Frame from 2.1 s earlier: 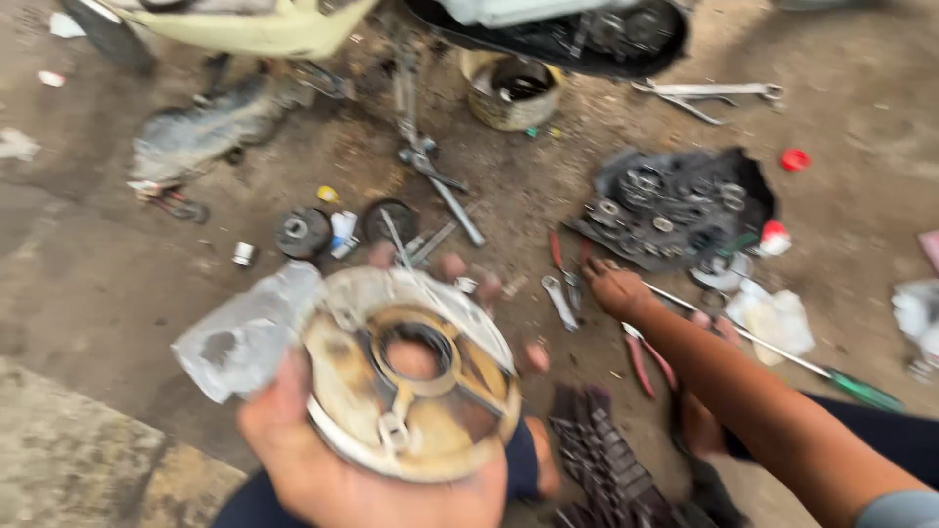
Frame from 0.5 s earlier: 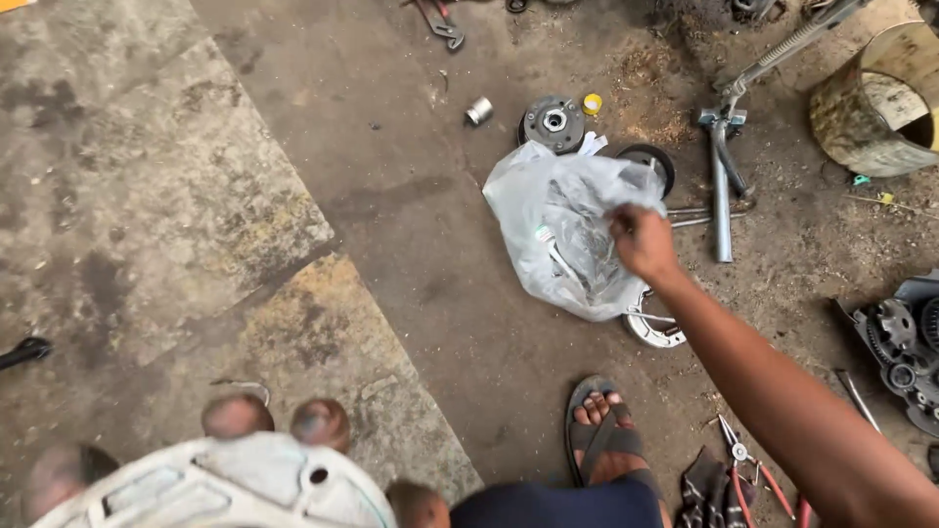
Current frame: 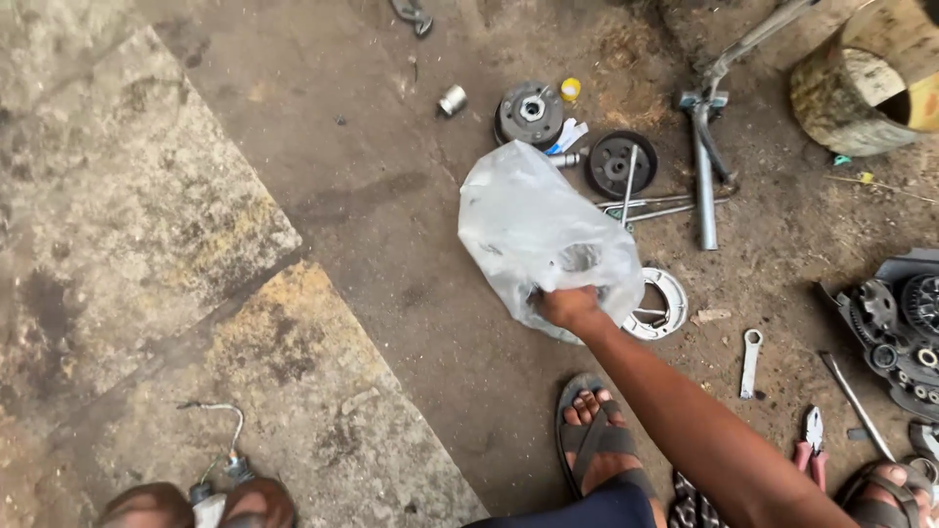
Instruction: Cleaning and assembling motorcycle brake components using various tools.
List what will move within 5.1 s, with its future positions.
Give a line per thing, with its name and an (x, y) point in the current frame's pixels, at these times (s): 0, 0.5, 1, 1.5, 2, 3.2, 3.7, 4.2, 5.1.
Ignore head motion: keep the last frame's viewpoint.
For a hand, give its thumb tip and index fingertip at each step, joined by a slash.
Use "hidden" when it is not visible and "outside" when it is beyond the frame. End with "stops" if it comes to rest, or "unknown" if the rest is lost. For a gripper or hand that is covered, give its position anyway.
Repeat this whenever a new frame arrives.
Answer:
translucent plastic bag of parts: (543, 242) (538, 273) stops
right hand: (533, 297)/(544, 276) (621, 373)/(599, 356) outside outside outside outside outside outside outside

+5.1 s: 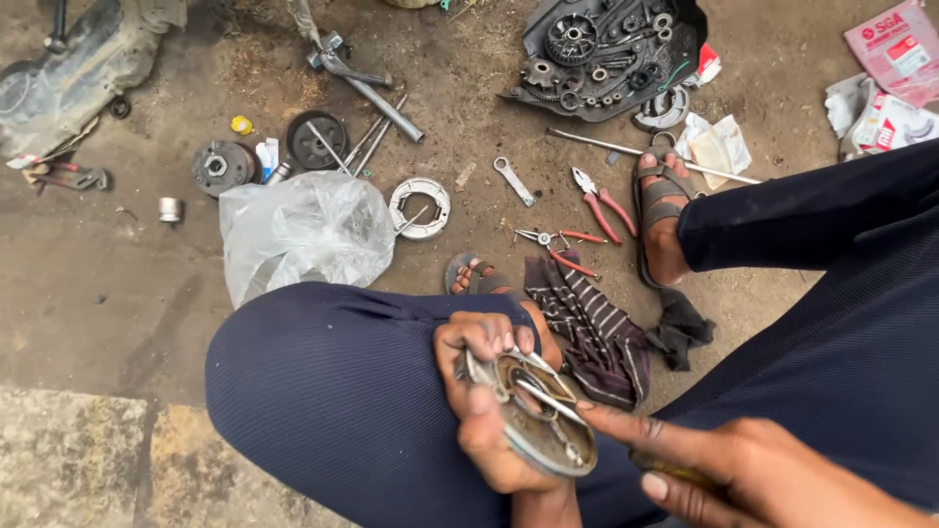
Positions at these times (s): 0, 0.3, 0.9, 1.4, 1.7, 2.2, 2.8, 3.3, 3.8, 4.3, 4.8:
round metal cover plate: (531, 409) (528, 409) (532, 416) (579, 328) (595, 327) (595, 335) (489, 298) (447, 175) (459, 189) (460, 192) (466, 200)
yellow-handled screwdriver: (616, 437) (607, 433) (627, 435) (695, 281) (744, 290) (769, 322) (786, 278) (794, 242) (636, 216) (533, 194) (502, 187)
left hand: (489, 398)/(481, 352) (445, 393)/(478, 356) (436, 392)/(479, 362) (520, 314)/(524, 303) (538, 317)/(537, 294) (543, 340)/(524, 306) (432, 324)/(429, 314) (431, 156)/(417, 145) (445, 203)/(447, 162) (437, 202)/(446, 165) (440, 207)/(450, 173)
right hand: (652, 485)/(592, 409) (640, 488)/(594, 415) (664, 481)/(606, 407) (652, 342)/(663, 298) (684, 342)/(710, 296) (689, 365)/(723, 319) (755, 319)/(744, 260) (762, 281)/(764, 244) (646, 258)/(639, 213) (531, 213)/(534, 196) (504, 193)/(497, 179)

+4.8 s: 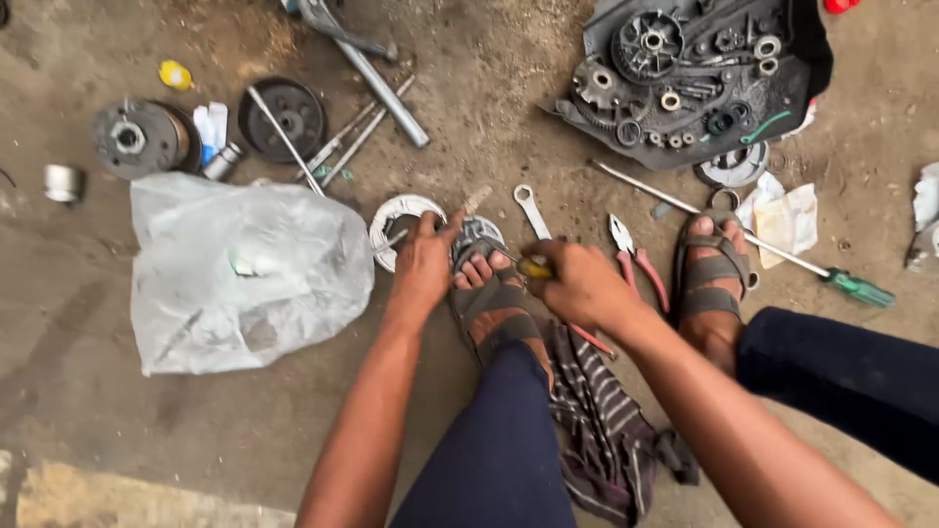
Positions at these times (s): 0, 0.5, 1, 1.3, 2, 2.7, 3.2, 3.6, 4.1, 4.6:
round metal cover plate: (474, 243) (471, 226) (475, 222) (474, 223) (476, 222) (467, 220) stops
yellow-handled screwdriver: (534, 268) (505, 249) (505, 245) (507, 246) (516, 247) (534, 242) (527, 248) (520, 237) stops
pink-handled combination pliers: (631, 257) (631, 257) (631, 257) (631, 257) (631, 257) (631, 257) (631, 257) (624, 252) (583, 260) (629, 235)
left hand: (439, 248)/(460, 205) (433, 237)/(461, 186) (443, 234)/(466, 181) (441, 230)/(467, 182) (445, 233)/(467, 180) (527, 251)/(529, 243) (521, 241)/(523, 239) (514, 235)/(516, 234) (509, 231)/(502, 232) (500, 237)/(499, 235)
right hand: (537, 281)/(529, 250) (506, 263)/(500, 245) (503, 253)/(501, 248) (506, 246)/(498, 247) (517, 241)/(506, 238) (529, 235)/(530, 245) (557, 214)/(569, 225) (617, 282)/(648, 235) (571, 288)/(601, 227) (598, 271)/(617, 227)

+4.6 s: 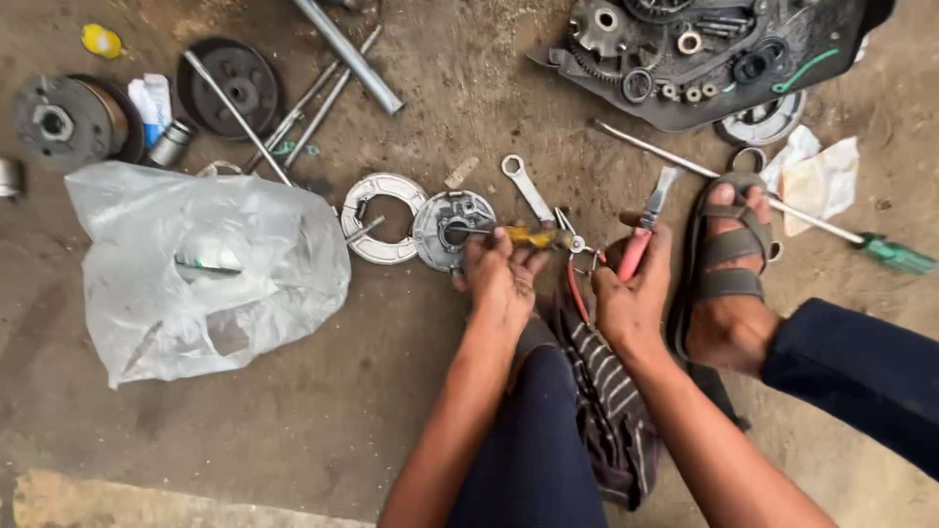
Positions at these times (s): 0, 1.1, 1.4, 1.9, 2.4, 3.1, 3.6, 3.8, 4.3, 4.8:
yellow-handled screwdriver: (516, 235) (438, 189) (401, 192) (440, 183) (455, 180) (461, 189) (466, 196) (468, 200) (473, 209) (464, 209)
pink-handled combination pliers: (644, 229) (433, 141) (497, 159) (591, 156) (530, 154) (411, 185) (405, 111) (415, 208) (426, 164) (448, 228)
left hand: (500, 236)/(499, 233) (460, 242)/(431, 207) (433, 203)/(412, 187) (455, 201)/(440, 164) (460, 216)/(449, 163) (483, 232)/(450, 168) (495, 252)/(451, 181) (481, 237)/(465, 202) (498, 242)/(465, 198) (503, 249)/(489, 212)
right hand: (610, 278)/(632, 229) (427, 216)/(448, 138) (478, 215)/(495, 154) (566, 200)/(581, 164) (549, 213)/(524, 115) (461, 199)/(385, 114) (456, 164)/(396, 61) (481, 225)/(433, 178) (473, 225)/(421, 141) (500, 255)/(434, 177)

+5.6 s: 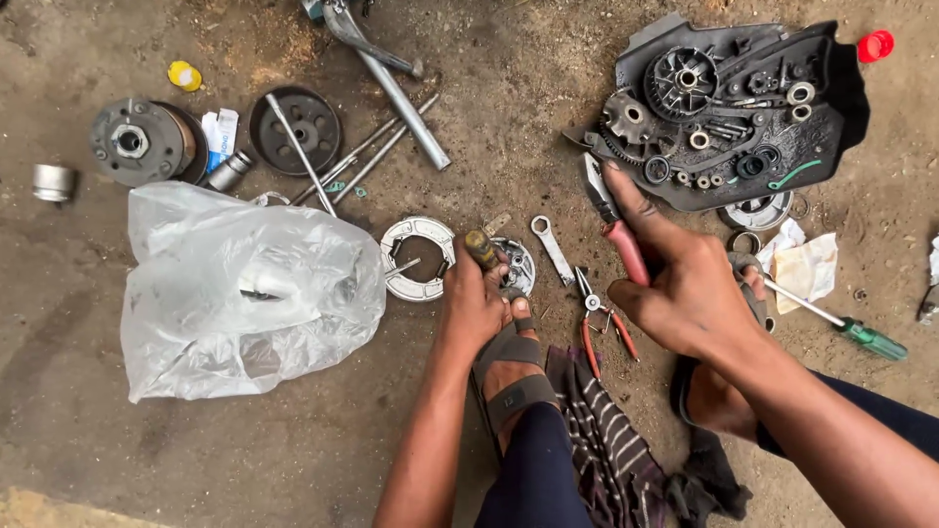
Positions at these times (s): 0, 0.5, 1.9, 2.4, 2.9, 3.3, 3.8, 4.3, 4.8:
round metal cover plate: (508, 268) (508, 268) (508, 268) (508, 268) (508, 268) (508, 268) (508, 268) (508, 268) (478, 273)
yellow-handled screwdriver: (481, 252) (480, 257) (484, 261) (485, 254) (486, 247) (486, 242) (472, 226) (488, 229) (476, 235)
pink-handled combination pliers: (615, 224) (601, 220) (489, 232) (417, 211) (452, 207) (434, 155) (479, 213) (616, 263) (625, 266)
left hand: (497, 267)/(485, 246) (500, 268)/(486, 253) (500, 269)/(486, 253) (516, 280)/(476, 238) (506, 270)/(481, 229) (499, 260)/(473, 220) (496, 256)/(472, 218) (476, 236)/(477, 219) (469, 262)/(468, 224)
right hand: (625, 285)/(617, 169) (613, 285)/(595, 166) (542, 295)/(470, 194) (481, 282)/(425, 195) (473, 239)/(436, 174) (463, 227)/(424, 115) (489, 232)/(473, 179) (606, 312)/(626, 262) (612, 307)/(636, 259)

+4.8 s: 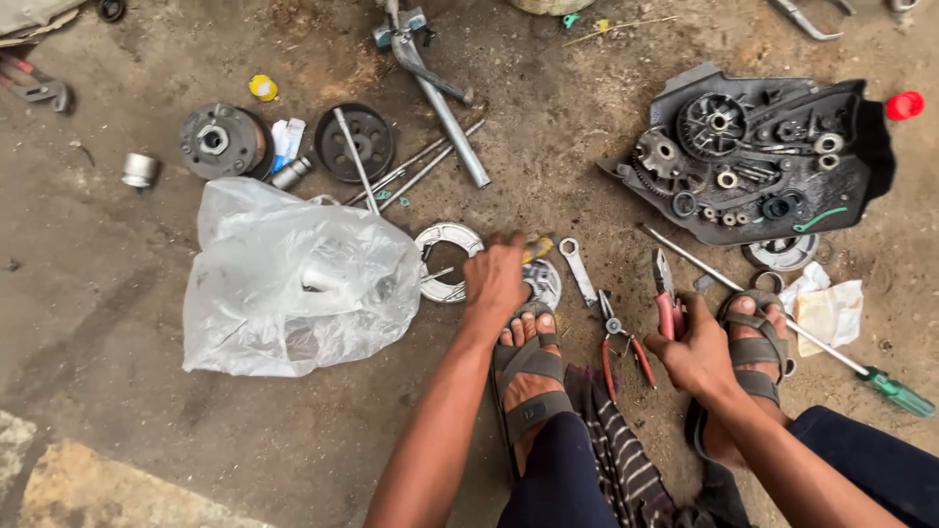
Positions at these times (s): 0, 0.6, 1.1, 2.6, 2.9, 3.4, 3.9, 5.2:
round metal cover plate: (533, 285) (491, 314) (483, 308) (482, 298) stops
yellow-handled screwdriver: (521, 254) (477, 272) (479, 263) (480, 262) (468, 263) (494, 260) (493, 268) (484, 269)
pink-handled combination pliers: (666, 298) (652, 294) (654, 295) (598, 235) (601, 236) (458, 203) (448, 244) (502, 219)
left hand: (512, 279)/(514, 243) (488, 292)/(471, 255) (483, 288)/(471, 257) (500, 276)/(498, 261) (495, 287)/(491, 268) (513, 273)/(503, 257) (518, 274)/(514, 259) (503, 284)/(503, 283)
right hand: (650, 336)/(677, 292) (638, 336)/(658, 287) (640, 349)/(658, 288) (606, 300)/(596, 225) (608, 304)/(598, 230) (499, 266)/(451, 175) (486, 271)/(462, 233) (521, 270)/(497, 186)

